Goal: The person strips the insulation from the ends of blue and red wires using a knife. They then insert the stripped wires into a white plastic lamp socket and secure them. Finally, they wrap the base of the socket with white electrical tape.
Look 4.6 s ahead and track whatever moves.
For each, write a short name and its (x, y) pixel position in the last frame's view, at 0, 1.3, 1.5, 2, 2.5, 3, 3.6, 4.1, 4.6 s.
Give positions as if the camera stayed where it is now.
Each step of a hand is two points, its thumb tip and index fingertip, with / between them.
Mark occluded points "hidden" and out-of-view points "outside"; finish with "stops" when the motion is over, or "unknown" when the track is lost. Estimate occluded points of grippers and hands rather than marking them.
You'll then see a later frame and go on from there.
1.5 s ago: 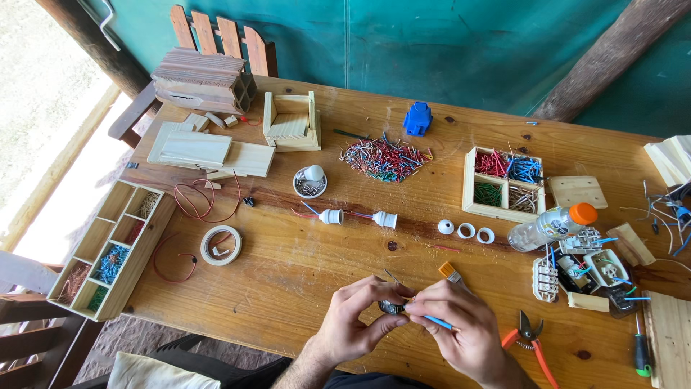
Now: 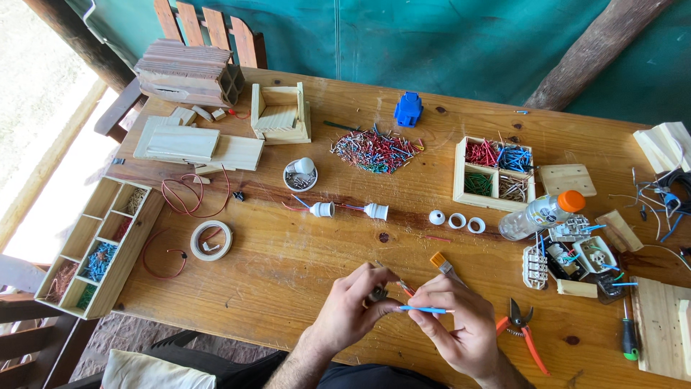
small black lamp socket core: (377, 294) (385, 292) (385, 295) (381, 299) (380, 304) (393, 301) (425, 302) (438, 309) (404, 291)
short blue wire: (424, 310) (421, 311) (422, 318) (414, 321) (424, 307) (438, 299) (458, 312) (471, 319) (436, 291)
left hand: (400, 304)/(396, 280) (395, 298)/(386, 287) (396, 299)/(388, 290) (391, 303)/(382, 294) (393, 308)/(387, 294) (406, 309)/(402, 300) (436, 318)/(430, 299) (447, 322)/(439, 308) (417, 298)/(412, 286)
right hand: (413, 313)/(411, 307) (407, 309)/(411, 298) (405, 315)/(411, 303) (398, 315)/(402, 304) (406, 304)/(406, 295) (421, 304)/(411, 299) (440, 306)/(441, 301) (455, 313)/(455, 306) (427, 296)/(425, 286)

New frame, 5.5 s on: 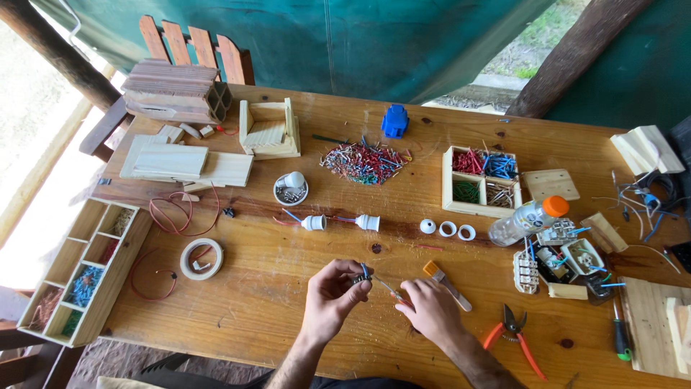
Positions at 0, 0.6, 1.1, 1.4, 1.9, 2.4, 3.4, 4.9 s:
small black lamp socket core: (360, 279) (352, 298) (359, 311) (361, 317) (362, 312) (361, 309) (361, 302) (375, 310)
short blue wire: (365, 270) (361, 297) (379, 321) (381, 332) (377, 325) (375, 316) (379, 304) (397, 315)
orange-handled screwdriver: (397, 296) (424, 324) (441, 333) (446, 336) (444, 332) (440, 327) (435, 321) (445, 332)
left hand: (369, 285)/(363, 275) (361, 306)/(358, 296) (369, 323)/(370, 310) (373, 328)/(368, 316) (373, 323)/(371, 313) (372, 319)/(371, 308) (372, 312)/(373, 305) (383, 321)/(383, 313)
right hand: (394, 306)/(403, 291) (421, 340)/(421, 323) (442, 351)/(446, 323) (447, 353)/(453, 328) (446, 348)/(450, 325) (436, 341)/(442, 323) (432, 324)/(431, 325) (431, 342)/(447, 341)

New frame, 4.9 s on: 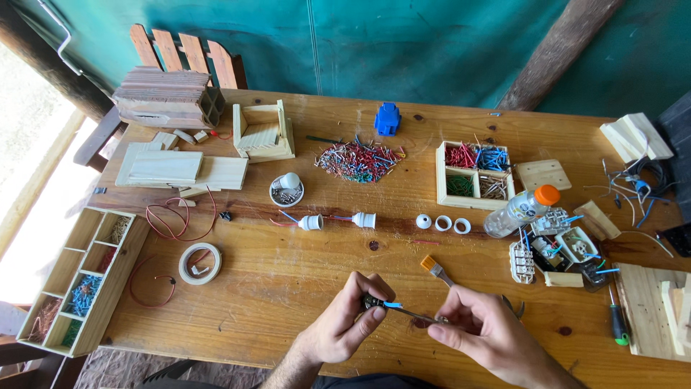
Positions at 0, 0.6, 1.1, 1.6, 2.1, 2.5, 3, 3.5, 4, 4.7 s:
small black lamp socket core: (370, 301) (390, 310) (376, 305) (348, 312) (339, 303) (340, 304) (350, 302) (360, 309) (358, 317) (354, 316)
short blue wire: (392, 305) (415, 311) (396, 303) (365, 310) (353, 301) (361, 297) (364, 299) (372, 307) (374, 318) (371, 315)
orange-handled screwdriver: (442, 321) (439, 324) (444, 334) (404, 331) (408, 319) (408, 329) (429, 328) (432, 341) (430, 346) (417, 338)
left hand: (378, 311)/(379, 304) (401, 320)/(400, 316) (385, 313)/(387, 308) (355, 322)/(358, 316) (342, 309)/(349, 302) (347, 310)/(351, 304) (355, 310)/(364, 300) (359, 317)/(370, 310) (364, 326)/(366, 316) (360, 322)/(363, 311)
right hand: (429, 331)/(445, 330) (441, 336)/(442, 321) (439, 351)/(424, 300) (401, 336)/(403, 340) (393, 331)/(399, 306) (404, 335)/(405, 323) (427, 341)/(425, 324) (426, 354)/(425, 335) (423, 359)/(424, 339) (410, 350)/(411, 333)

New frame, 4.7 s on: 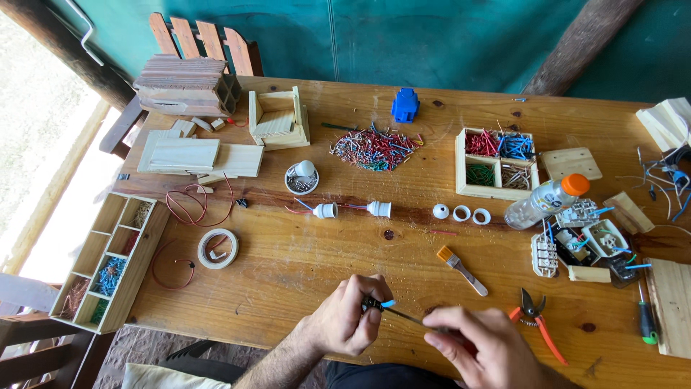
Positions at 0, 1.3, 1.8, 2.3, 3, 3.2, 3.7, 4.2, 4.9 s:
small black lamp socket core: (370, 304) (345, 289) (337, 290) (348, 282) (352, 280) (351, 284) (345, 282) (355, 260) (366, 276)
short blue wire: (388, 304) (362, 286) (361, 292) (373, 281) (371, 279) (369, 287) (362, 280) (378, 254) (376, 277)
orange-handled screwdriver: (434, 328) (391, 311) (396, 321) (381, 312) (367, 315) (375, 315) (387, 330) (417, 272) (407, 266)
left hand: (376, 310)/(379, 299) (352, 296)/(350, 286) (343, 296)/(345, 286) (355, 288)/(356, 282) (348, 278)/(359, 282) (350, 281)/(357, 287) (347, 279)/(355, 282) (354, 263)/(358, 259) (391, 286)/(376, 264)
right hand: (426, 340)/(428, 323) (399, 300)/(420, 307) (387, 325)/(395, 303) (398, 317)/(397, 320) (399, 317)/(381, 298) (395, 320)/(376, 306) (386, 309)/(375, 303) (413, 275)/(413, 270) (413, 280)/(411, 263)

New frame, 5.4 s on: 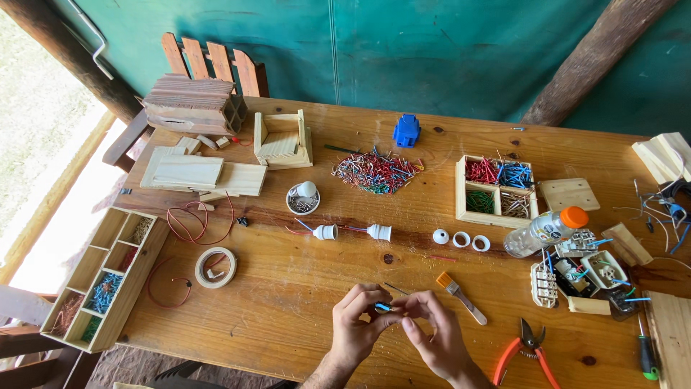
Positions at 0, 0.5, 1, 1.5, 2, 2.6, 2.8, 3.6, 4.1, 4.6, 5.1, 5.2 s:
small black lamp socket core: (377, 309) (396, 310) (401, 310) (376, 306) (359, 311) (367, 307) (373, 305) (371, 309) (368, 317) (368, 317) (379, 315) (384, 316)
short blue wire: (383, 307) (395, 318) (400, 322) (373, 309) (355, 311) (365, 304) (372, 300) (373, 297) (371, 300) (370, 301) (373, 337) (381, 337)
short red wire: (444, 257) (444, 257) (444, 257) (444, 257) (444, 257) (429, 270) (425, 274) (412, 288) (406, 297) (411, 295) (421, 303) (417, 312)
left hand: (403, 315)/(389, 300) (406, 312)/(406, 299) (406, 308)/(408, 300) (383, 310)/(383, 297) (368, 316)/(365, 304) (375, 311)/(374, 302) (381, 310)/(380, 301) (397, 304)/(394, 307) (394, 308)/(391, 316) (394, 307)/(389, 314) (385, 315)/(392, 313) (389, 316)/(394, 316)
right hand: (400, 325)/(398, 309) (408, 314)/(405, 307) (409, 314)/(407, 310) (421, 297)/(417, 295) (433, 295)/(433, 291) (433, 271)/(430, 260) (428, 274)/(428, 269) (408, 292)/(412, 287) (418, 289)/(418, 286) (412, 297)/(407, 293) (424, 302)/(416, 300) (421, 313)/(414, 311)

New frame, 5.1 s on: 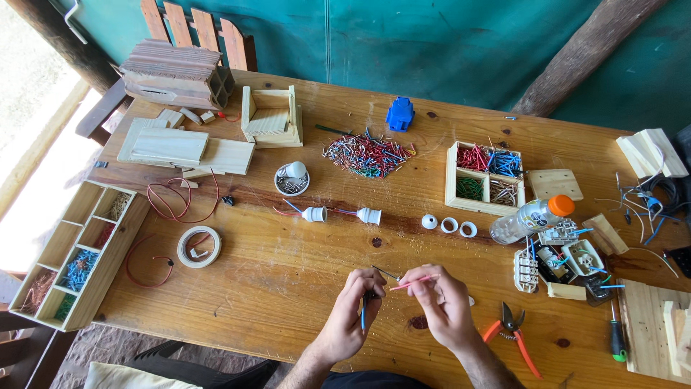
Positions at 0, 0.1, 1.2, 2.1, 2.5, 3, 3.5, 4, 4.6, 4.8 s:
small black lamp socket core: (369, 295) (374, 296) (390, 303) (384, 310) (391, 304) (386, 302) (392, 301) (396, 297) (388, 288) (378, 287)
short blue wire: (363, 317) (371, 316) (402, 328) (412, 310) (399, 289) (413, 298) (416, 291) (405, 282) (384, 280) (373, 282)
short red wire: (413, 283) (410, 292) (419, 336) (428, 310) (412, 281) (426, 292) (424, 281) (414, 282) (395, 281) (383, 288)
orange-handled screwdriver: (396, 278) (396, 278) (396, 278) (396, 278) (396, 278) (396, 278) (396, 278) (402, 280) (407, 282) (424, 279)
left hand: (376, 295)/(383, 293) (379, 296)/(384, 296) (399, 311)/(383, 300) (406, 328)/(395, 306) (402, 323)/(390, 301) (407, 319)/(391, 298) (412, 319)/(396, 297) (410, 313)/(395, 295) (392, 299)/(390, 277) (374, 293)/(391, 287)
right hand: (415, 283)/(407, 281) (413, 293)/(405, 291) (417, 340)/(413, 322) (413, 313)/(406, 308) (402, 298)/(404, 300) (410, 300)/(402, 299) (412, 293)/(408, 296) (410, 298)/(410, 292) (406, 288)/(410, 278) (430, 290)/(421, 283)

